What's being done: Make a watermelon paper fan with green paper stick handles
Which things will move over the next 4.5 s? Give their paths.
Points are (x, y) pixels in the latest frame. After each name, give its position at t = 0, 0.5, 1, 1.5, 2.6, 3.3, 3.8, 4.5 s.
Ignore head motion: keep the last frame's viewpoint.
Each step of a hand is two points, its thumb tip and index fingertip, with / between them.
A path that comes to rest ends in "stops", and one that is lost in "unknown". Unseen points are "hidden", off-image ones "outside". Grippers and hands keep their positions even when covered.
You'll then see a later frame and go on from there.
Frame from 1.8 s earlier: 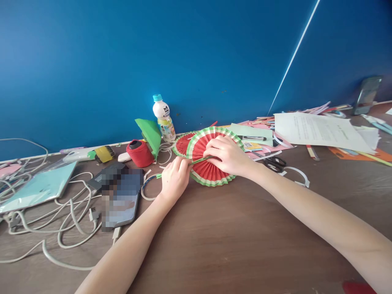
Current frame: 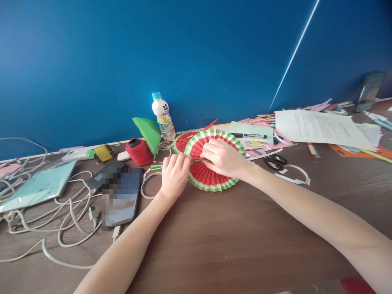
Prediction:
watermelon paper fan with green stick handles: (213, 159) (199, 147) (188, 129) (196, 115) (192, 121) (192, 123) (194, 130) (193, 130)
left hand: (188, 162)/(189, 162) (184, 160)/(182, 165) (177, 148)/(178, 153) (193, 134)/(193, 137) (190, 133)/(191, 142) (188, 135)/(189, 140) (191, 141)/(192, 145) (190, 139)/(190, 141)
right hand: (202, 158)/(204, 161) (219, 136)/(217, 140) (219, 144)/(217, 141) (192, 159)/(190, 163) (192, 160)/(192, 168) (191, 163)/(191, 171) (189, 163)/(193, 170) (190, 167)/(193, 172)

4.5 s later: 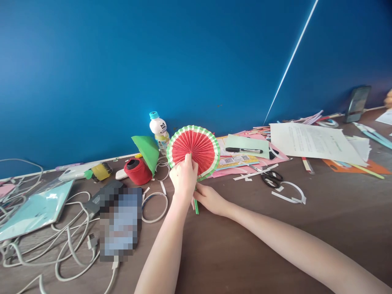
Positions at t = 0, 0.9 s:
watermelon paper fan with green stick handles: (192, 153) (201, 145)
left hand: (189, 162)/(190, 163) (197, 163)/(197, 167)
right hand: (190, 191)/(193, 196) (196, 176)/(193, 182)

